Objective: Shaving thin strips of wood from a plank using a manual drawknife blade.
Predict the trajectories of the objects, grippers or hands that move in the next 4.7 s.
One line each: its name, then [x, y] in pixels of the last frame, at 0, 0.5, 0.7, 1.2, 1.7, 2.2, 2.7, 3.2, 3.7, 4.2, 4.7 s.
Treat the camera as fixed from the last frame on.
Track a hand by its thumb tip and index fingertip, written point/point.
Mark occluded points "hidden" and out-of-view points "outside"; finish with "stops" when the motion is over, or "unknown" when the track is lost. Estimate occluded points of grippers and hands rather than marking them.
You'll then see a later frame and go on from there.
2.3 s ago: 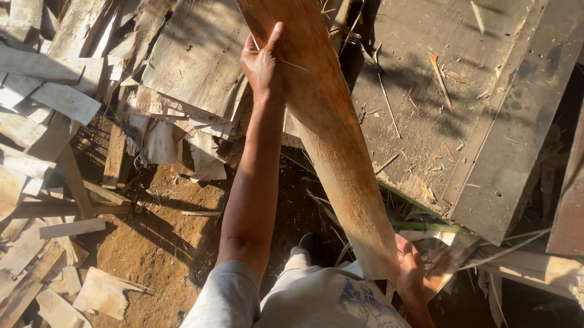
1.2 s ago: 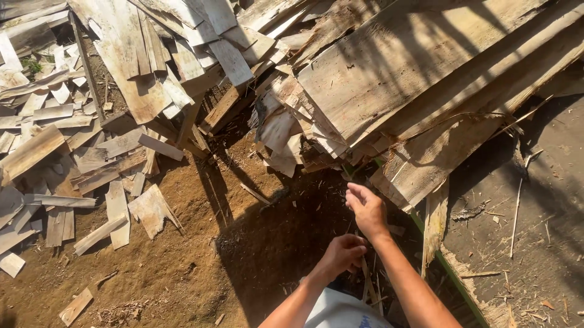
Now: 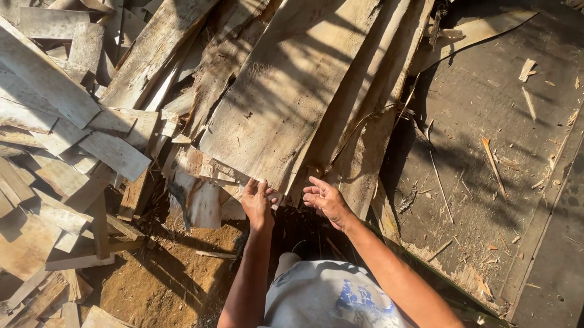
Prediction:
wide pale wood veneer sheet: [292, 82] [313, 72] [324, 81] [337, 105] [415, 125] [404, 128] [391, 138] [378, 138] [386, 147] [405, 175] [448, 223]
left hand: [263, 179]/[253, 178] [292, 188]/[292, 197] [293, 206]/[291, 206] [280, 201]/[273, 187] [368, 217]/[365, 204] [337, 198]/[351, 199] [308, 212]/[308, 214] [296, 207]/[295, 202] [292, 218]/[290, 214] [302, 226]/[286, 218] [319, 239]/[322, 232]
right hand: [307, 195]/[311, 180] [320, 168]/[341, 164] [340, 182]/[354, 171] [359, 209]/[369, 192] [438, 222]/[441, 198] [307, 223]/[321, 197] [447, 255]/[483, 258] [443, 252]/[453, 256] [480, 282]/[479, 278] outside/[491, 327] outside

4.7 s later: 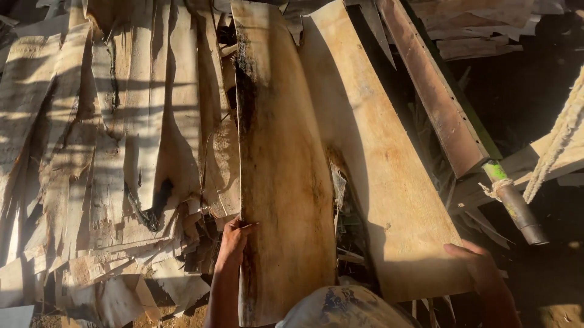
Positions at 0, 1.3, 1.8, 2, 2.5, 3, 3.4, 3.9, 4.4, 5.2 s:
wide pale wood veneer sheet: [315, 146] [378, 180] [371, 162] [368, 162] [368, 149] [365, 148] [368, 133] [372, 136] [372, 140] [367, 142]
long cutting blade on green lever: [438, 96] [438, 96] [438, 96] [438, 96] [438, 96] [442, 115] [442, 113] [445, 124] [447, 124] [435, 131]
left hand: [255, 227]/[254, 221] [326, 262]/[320, 260] [339, 245]/[327, 233] [344, 243]/[335, 235] [336, 226]/[329, 224] [335, 224]/[331, 216] [350, 196]/[341, 189] [349, 190]/[342, 185] stops
right hand: [448, 246]/[443, 244] [494, 302]/[482, 295] [475, 268]/[476, 262] [466, 267]/[468, 260] [431, 271]/[437, 273] [479, 223]/[472, 208] [484, 219]/[478, 202] [478, 217]/[475, 202] [485, 218]/[484, 192] [464, 221]/[463, 205]

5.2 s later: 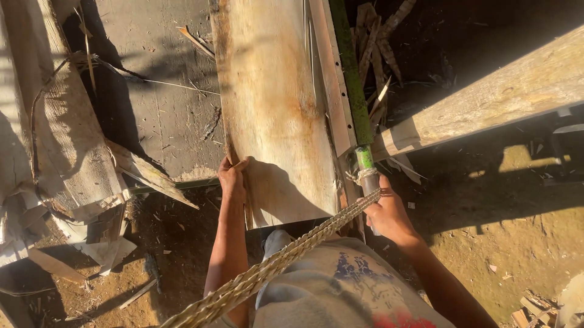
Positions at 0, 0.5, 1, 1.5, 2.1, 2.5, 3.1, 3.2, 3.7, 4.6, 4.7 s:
wide pale wood veneer sheet: [272, 91] [271, 76] [275, 78] [279, 80] [288, 80] [278, 74] [280, 72] [280, 71] [278, 51] [275, 53] [277, 58]
long cutting blade on green lever: [341, 77] [341, 64] [341, 66] [342, 56] [342, 70] [341, 59] [354, 79] [356, 72] [353, 45] [346, 42] [347, 45]
left hand: [247, 159]/[241, 152] [248, 151]/[241, 145] [251, 153]/[246, 146] [253, 157]/[246, 151] [258, 156]/[247, 150] [254, 147]/[243, 141] [250, 133]/[243, 126] [249, 128]/[239, 121] [252, 122]/[245, 118] [254, 121]/[242, 116] [252, 115]/[241, 110]
right hand: [361, 200]/[367, 177] [369, 206]/[374, 177] [365, 205]/[376, 175] [364, 197]/[374, 175] [346, 204]/[353, 191] [360, 198]/[368, 188] [369, 202]/[377, 184] [372, 199]/[381, 182] [376, 196]/[395, 171] [371, 196]/[394, 162] [371, 196]/[393, 163]

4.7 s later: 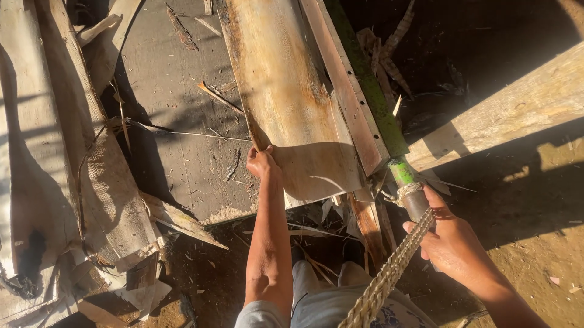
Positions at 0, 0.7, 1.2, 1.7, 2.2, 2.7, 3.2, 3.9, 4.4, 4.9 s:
wide pale wood veneer sheet: [285, 91] [277, 90] [238, 117] [211, 102] [232, 105] [219, 103] [234, 116] [234, 116] [234, 116] [224, 101]
long cutting blade on green lever: [353, 87] [352, 92] [338, 74] stops
folded veneer offcut with dark knot: hidden hidden hidden [331, 97] [341, 96] [357, 83] [404, 92] [412, 73] [116, 94] [38, 165]
left hand: [268, 147]/[257, 144] [262, 142]/[254, 138] [198, 211]/[178, 204] [236, 246]/[208, 251] [214, 252]/[210, 252] [230, 254]/[215, 255] [415, 63]/[367, 67] [410, 51]/[403, 40] [55, 115]/outside [249, 239]/[241, 213]
right hand: [402, 225]/[421, 185] [387, 223]/[396, 209] [419, 243]/[404, 219] [355, 215]/[357, 200] [340, 184]/[343, 185] [393, 154]/[393, 149] [470, 166]/[472, 161] [464, 181]/[475, 168] [493, 183]/[482, 136] [381, 233]/[376, 230]

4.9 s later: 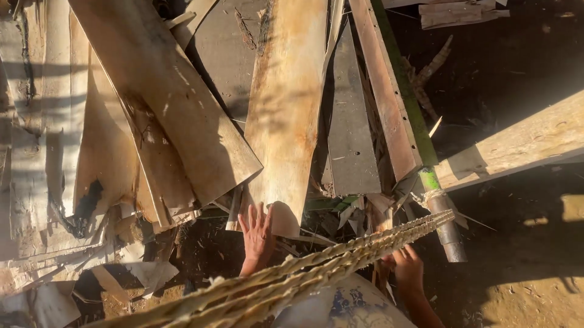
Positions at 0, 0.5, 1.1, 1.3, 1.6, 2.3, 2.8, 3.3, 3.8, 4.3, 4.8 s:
wide pale wood veneer sheet: [285, 105] [268, 129] [171, 217] [125, 194] [52, 209] [227, 114] [342, 134] [342, 122] [337, 101] [336, 95] [335, 106]
long cutting blade on green lever: [392, 91] [392, 91] [392, 91] [392, 91] [392, 91] [392, 91] [392, 91] [400, 90] [391, 94] [385, 94] [385, 107]
left hand: [271, 235]/[270, 208] [246, 251]/[249, 234] outside [36, 317]/outside [59, 226]/[73, 218] [120, 90]/[109, 100] [300, 209]/[304, 198] [312, 214]/[313, 206] [324, 182]/[316, 178] [324, 167]/[316, 161] [324, 166]/[315, 163]
right hand: [398, 248]/[393, 246] [323, 194]/[342, 168] [266, 137]/[270, 106] [200, 156]/[209, 130] [43, 131]/[14, 54] [359, 210]/[357, 201] [384, 238]/[378, 223] [433, 230]/[423, 216] [418, 231]/[421, 213] [417, 224]/[422, 209] [415, 229]/[420, 215]

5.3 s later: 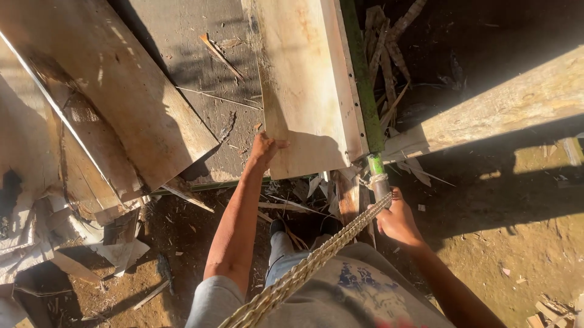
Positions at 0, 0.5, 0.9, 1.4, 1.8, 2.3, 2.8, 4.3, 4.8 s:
wide pale wood veneer sheet: [299, 73] [298, 62] [298, 62] [298, 62] [289, 60] [270, 90] [282, 86] [289, 102] [298, 97]
long cutting blade on green lever: [352, 80] [361, 74] [371, 55] [355, 60] [356, 64] [358, 72] [358, 72] [359, 67] [355, 70]
left hand: [289, 147]/[274, 138] [417, 197]/[425, 187] [455, 213]/[413, 210] [386, 184]/[384, 176] [282, 161]/[258, 149] [244, 206]/[242, 204] [251, 213]/[256, 209] [288, 236]/[272, 209] [288, 224]/[277, 192]
right hand: [371, 211]/[379, 202] [383, 211]/[387, 213] [390, 209]/[395, 217] [377, 217]/[378, 213] [379, 211]/[379, 202] [374, 223]/[358, 211] [325, 212]/[324, 201] [394, 229]/[393, 215] [392, 232]/[393, 218]

